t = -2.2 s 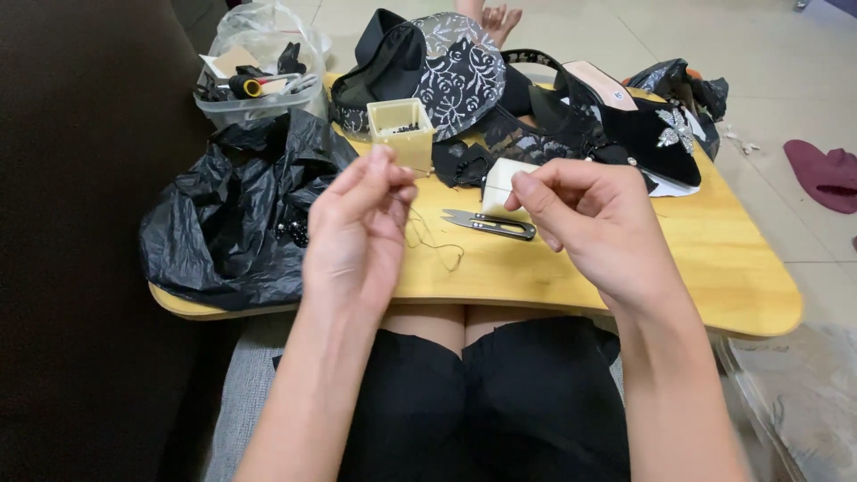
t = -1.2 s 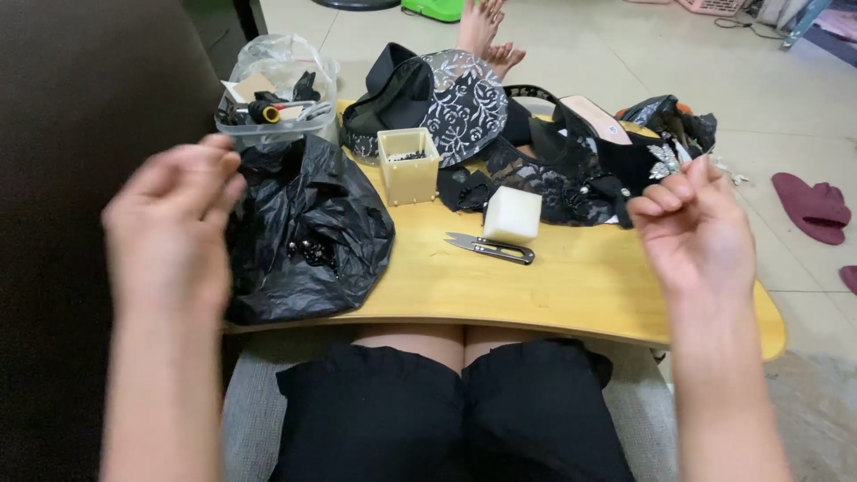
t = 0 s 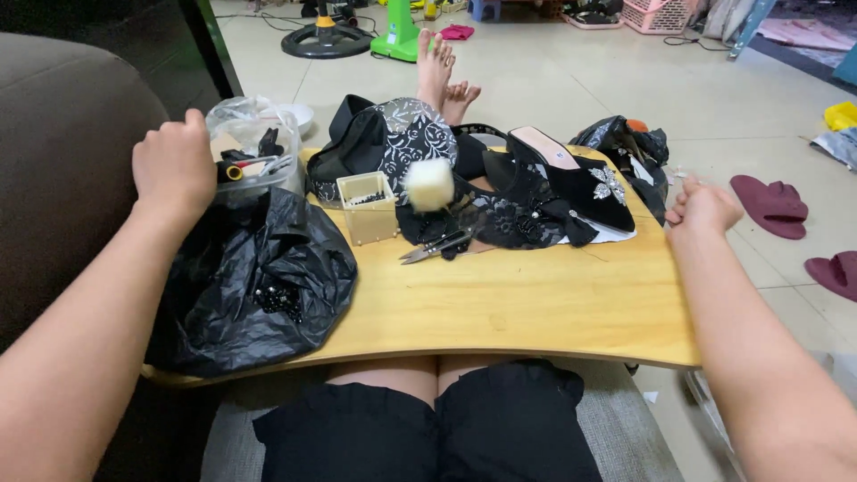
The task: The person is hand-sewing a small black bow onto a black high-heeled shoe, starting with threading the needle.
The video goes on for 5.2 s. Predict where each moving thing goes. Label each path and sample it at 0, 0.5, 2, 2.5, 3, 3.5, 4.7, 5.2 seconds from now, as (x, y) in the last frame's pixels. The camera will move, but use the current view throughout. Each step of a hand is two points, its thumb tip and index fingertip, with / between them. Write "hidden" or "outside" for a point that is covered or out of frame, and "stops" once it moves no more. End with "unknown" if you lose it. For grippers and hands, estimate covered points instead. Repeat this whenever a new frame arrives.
black thread with needle: (442, 212) (436, 210) (445, 234) (456, 252) (455, 304) (438, 255) (400, 302) (370, 333)
left hand: (187, 147)/(189, 139) (180, 155)/(180, 147) (408, 241)/(414, 231) (417, 246)/(422, 243) (432, 266)/(432, 240) (429, 262)/(435, 254) (331, 268)/(330, 265) (265, 227)/(294, 236)
right hand: (692, 183)/(698, 186) (701, 190)/(702, 185) (469, 227)/(466, 222) (482, 252)/(478, 255) (468, 260)/(456, 257) (453, 270)/(443, 258) (539, 187)/(542, 194) (533, 219)/(542, 225)

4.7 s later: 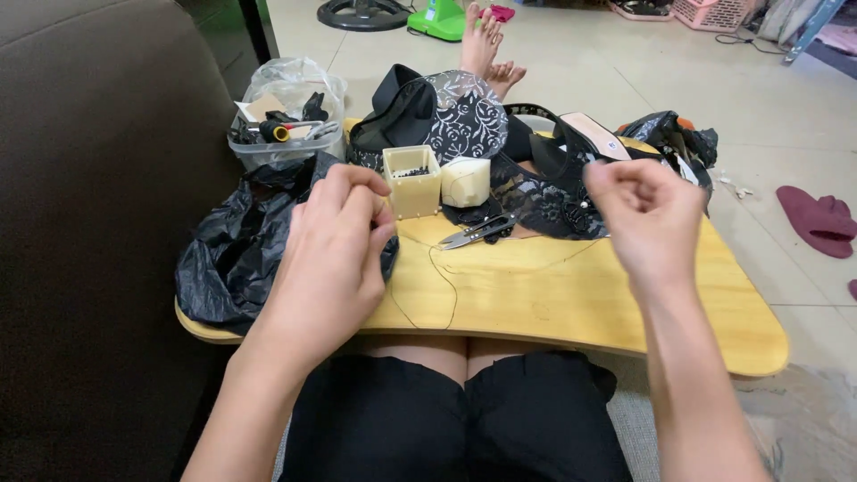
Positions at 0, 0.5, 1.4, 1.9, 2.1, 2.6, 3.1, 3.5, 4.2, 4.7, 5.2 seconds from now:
black thread with needle: (445, 274) (416, 301) (487, 298) (398, 279) (430, 271) (531, 268) (536, 277) (436, 282) (516, 280) (521, 285) (528, 284)
left hand: (385, 232)/(385, 229) (333, 182)/(359, 193) (313, 243)/(345, 251) (389, 241)/(402, 248) (393, 254)/(403, 258) (375, 259)/(381, 274) (394, 257)/(392, 273) (416, 261)/(415, 278) (385, 252)/(383, 257) (499, 260)/(504, 261) (447, 244)/(455, 245)
right hand: (593, 170)/(595, 179) (583, 203)/(590, 210) (576, 187)/(584, 175) (404, 259)/(399, 261) (446, 236)/(434, 237) (598, 182)/(593, 183) (537, 218)/(544, 187) (430, 271)/(432, 278) (540, 228)/(541, 226) (535, 228)/(530, 225) (552, 225)/(551, 223)

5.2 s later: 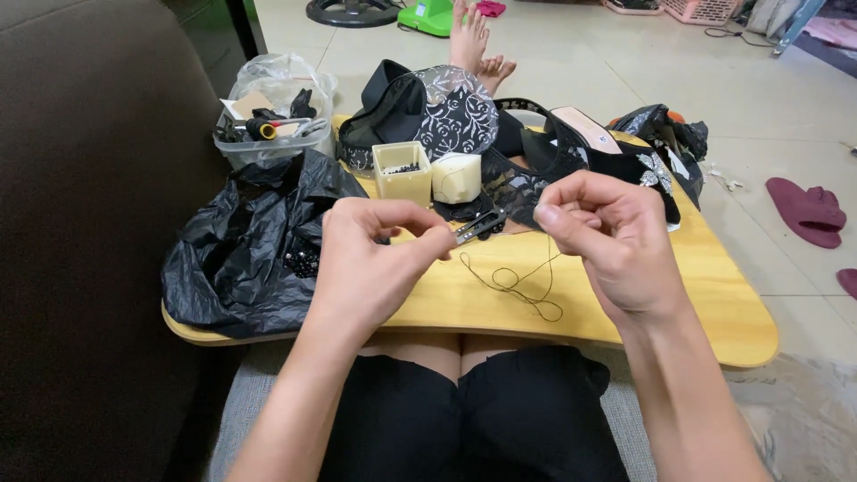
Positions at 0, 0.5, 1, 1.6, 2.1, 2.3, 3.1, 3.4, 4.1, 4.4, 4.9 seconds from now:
black thread with needle: (520, 278) (508, 283) (495, 280) (495, 281) (497, 288) (498, 287) (491, 289) (491, 289) (496, 295) (483, 300) (487, 268)
left hand: (438, 239)/(447, 240) (397, 237)/(405, 240) (450, 241)/(456, 230) (456, 240)/(460, 238) (423, 227)/(429, 221) (440, 234)/(445, 231) (460, 238)/(450, 228) (426, 227)/(418, 219) (464, 253)/(458, 249) (434, 240)/(451, 251) (409, 256)/(411, 225)
right hand: (544, 219)/(543, 217) (510, 253)/(505, 246) (485, 245)/(481, 250) (488, 246)/(486, 250) (507, 244)/(499, 243) (507, 243)/(499, 242) (488, 252)/(483, 257) (492, 252)/(488, 256) (492, 255)/(487, 261) (476, 265)/(468, 270) (507, 185)/(504, 188)

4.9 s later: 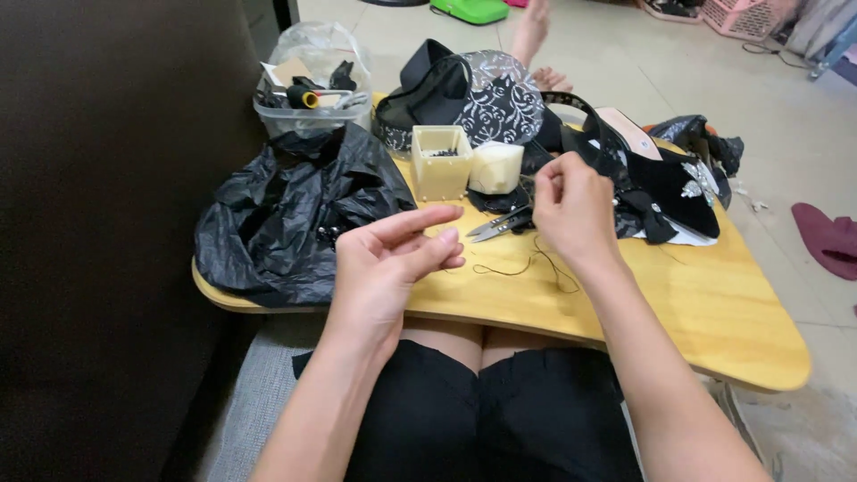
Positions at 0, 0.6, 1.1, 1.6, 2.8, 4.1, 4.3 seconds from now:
black thread snips: (502, 225) (502, 225) (509, 177) (497, 236) (537, 226) (577, 196) (581, 197)
black thread with needle: (522, 265) (497, 266) (495, 269) (490, 286) (503, 293) (528, 290) (529, 290)
left hand: (452, 244)/(455, 213) (453, 230)/(439, 213) (451, 227)/(425, 202) (456, 227)/(458, 212) (479, 244)/(465, 207) (452, 217)/(493, 233) (493, 255)/(497, 236)
right hand: (546, 183)/(542, 186) (523, 187)/(511, 194) (509, 181)/(496, 175) (496, 241)/(478, 254) (532, 222)/(506, 249) (532, 204)/(523, 210) (534, 203)/(526, 208)

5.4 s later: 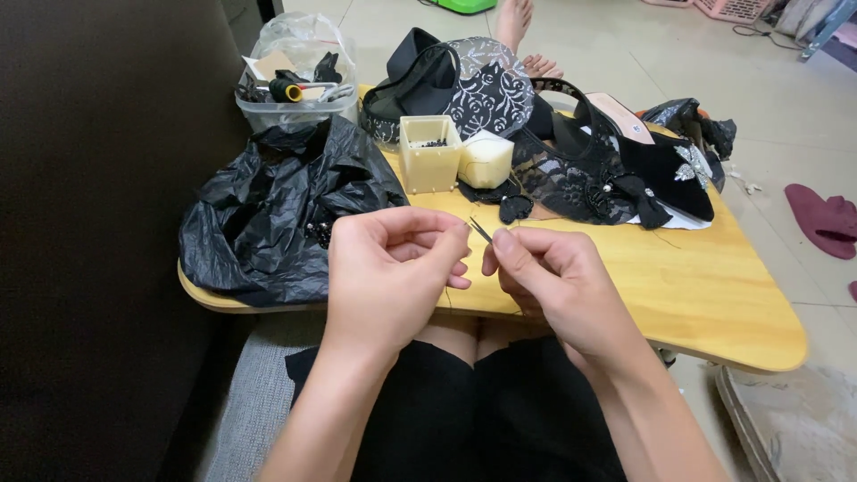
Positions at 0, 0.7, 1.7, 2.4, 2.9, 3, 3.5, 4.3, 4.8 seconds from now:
black thread snips: (491, 238) (488, 239) (517, 224) (495, 217) (419, 230) stops
black thread with needle: (462, 248) (478, 241) (525, 297) (527, 298) (503, 253) (513, 255) (492, 286) (494, 282) (519, 278)
left hand: (461, 233)/(464, 233) (472, 245)/(476, 245) (471, 252)/(476, 251) (454, 240)/(457, 242) (300, 164)/(307, 151) (263, 144)/(274, 134) (230, 176)/(237, 164) (322, 184)/(301, 163) (304, 204)/(295, 207)
right hand: (499, 237)/(488, 280) (497, 234)/(485, 275) (517, 220)/(509, 271) (507, 211)/(482, 243) (522, 218)/(514, 209) (559, 207)/(554, 199) (486, 245)/(474, 260) (517, 160)/(524, 166) (531, 178)/(521, 134)

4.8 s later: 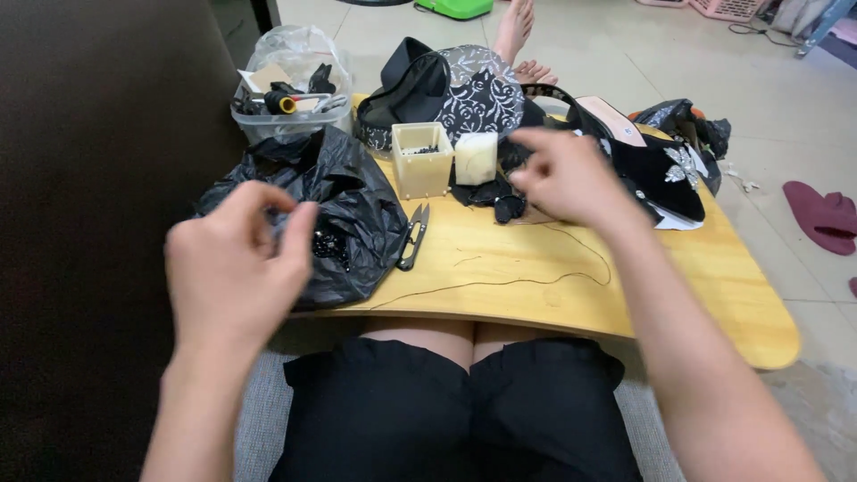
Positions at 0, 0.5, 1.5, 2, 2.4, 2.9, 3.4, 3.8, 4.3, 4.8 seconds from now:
black thread with needle: (516, 281) (512, 245) (521, 187) (536, 248) (539, 239) (523, 242) (510, 244) (491, 245) (461, 240) (457, 243)
left hand: (300, 212)/(291, 215) (238, 145)/(230, 156) (235, 113)/(231, 126) (416, 117)/(413, 112) (416, 243)/(416, 241) (413, 230)/(398, 229) (431, 247)/(424, 250) (450, 171)/(458, 172) (435, 108)/(460, 180) (457, 167)/(454, 214)
right hand: (527, 180)/(516, 136) outside/(849, 203) (820, 190)/(822, 200) (582, 166)/(582, 181) (563, 184)/(568, 198) (560, 193)/(561, 208) (544, 199)/(560, 204) (503, 187)/(503, 184) (444, 205)/(441, 188) (454, 202)/(448, 195)

